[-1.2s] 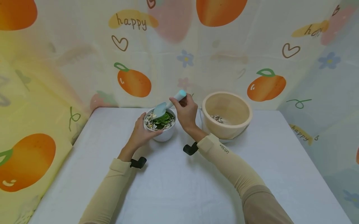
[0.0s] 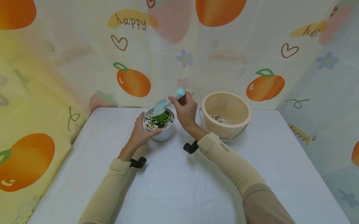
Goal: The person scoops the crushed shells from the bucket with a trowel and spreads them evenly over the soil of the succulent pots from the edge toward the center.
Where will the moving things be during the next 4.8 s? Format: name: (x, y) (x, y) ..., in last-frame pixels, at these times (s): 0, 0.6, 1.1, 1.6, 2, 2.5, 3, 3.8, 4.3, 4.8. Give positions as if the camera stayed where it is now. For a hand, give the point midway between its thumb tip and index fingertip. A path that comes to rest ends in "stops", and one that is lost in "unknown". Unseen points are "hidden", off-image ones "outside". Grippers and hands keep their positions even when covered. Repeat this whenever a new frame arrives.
light blue trowel: (167, 103) (169, 103) (180, 99) (196, 93) (204, 93) (211, 93) (217, 95) (229, 95) (235, 95) (236, 100)
left hand: (150, 120) (151, 119) (150, 118) (150, 117) (150, 115) (152, 112) (157, 109) (174, 102) (189, 104) (196, 107)
right hand: (169, 96) (176, 93) (189, 88) (208, 81) (216, 81) (223, 81) (230, 83) (242, 83) (246, 82) (241, 87)

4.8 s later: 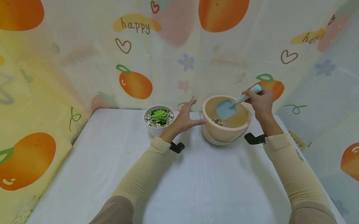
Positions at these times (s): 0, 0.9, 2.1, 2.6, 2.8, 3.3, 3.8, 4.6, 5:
light blue trowel: (236, 103) (228, 113) (229, 116) (226, 115) (224, 115) (223, 115) (225, 113) (232, 109) (236, 110)
left hand: (197, 110) (204, 114) stops
right hand: (242, 90) (223, 105) (223, 108) (221, 106) (221, 106) (224, 103) (233, 98) (246, 95) (250, 95)

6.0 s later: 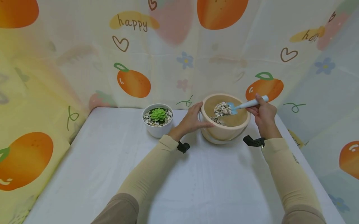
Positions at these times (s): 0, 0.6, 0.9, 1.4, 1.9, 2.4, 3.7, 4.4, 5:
light blue trowel: (238, 107) (238, 107) (238, 106) (238, 106) (236, 104) (232, 102) (209, 99) (197, 100) (189, 100)
right hand: (252, 95) (254, 95) (255, 95) (254, 94) (253, 92) (248, 90) (223, 86) (210, 87) (202, 88)

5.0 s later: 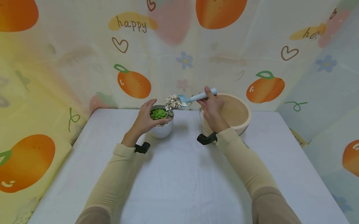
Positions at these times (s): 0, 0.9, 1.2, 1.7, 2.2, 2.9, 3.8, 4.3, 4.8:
light blue trowel: (189, 100) (174, 104) (172, 106) (170, 106) (170, 107) (168, 108) stops
left hand: (159, 109) (148, 114) (148, 116) (150, 116) (149, 117) (151, 120) stops
right hand: (202, 88) (186, 93) (183, 95) (180, 96) (180, 97) (175, 98) stops

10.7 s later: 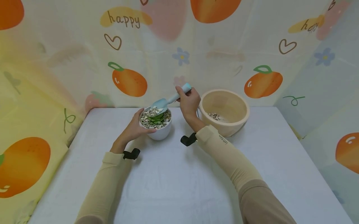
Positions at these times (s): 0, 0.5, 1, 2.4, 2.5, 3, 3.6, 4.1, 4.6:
right hand: (175, 89) (174, 91) (173, 91) (170, 93) (170, 92) (172, 92) (167, 93) stops

